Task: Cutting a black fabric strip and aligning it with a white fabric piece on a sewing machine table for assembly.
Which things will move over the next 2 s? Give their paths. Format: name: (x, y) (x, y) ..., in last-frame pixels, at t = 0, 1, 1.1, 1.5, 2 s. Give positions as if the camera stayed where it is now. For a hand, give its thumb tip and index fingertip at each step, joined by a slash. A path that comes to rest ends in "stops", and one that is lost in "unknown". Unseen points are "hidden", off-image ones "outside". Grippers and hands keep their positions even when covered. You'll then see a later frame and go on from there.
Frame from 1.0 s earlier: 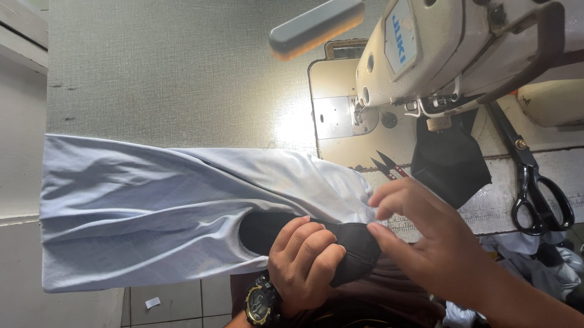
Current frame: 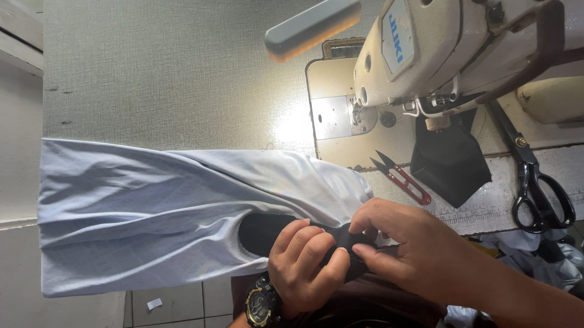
right hand: (361, 248)/(356, 242) (363, 236)/(377, 264) (360, 245)/(376, 261) (371, 249)/(366, 248) (367, 238)/(376, 263)

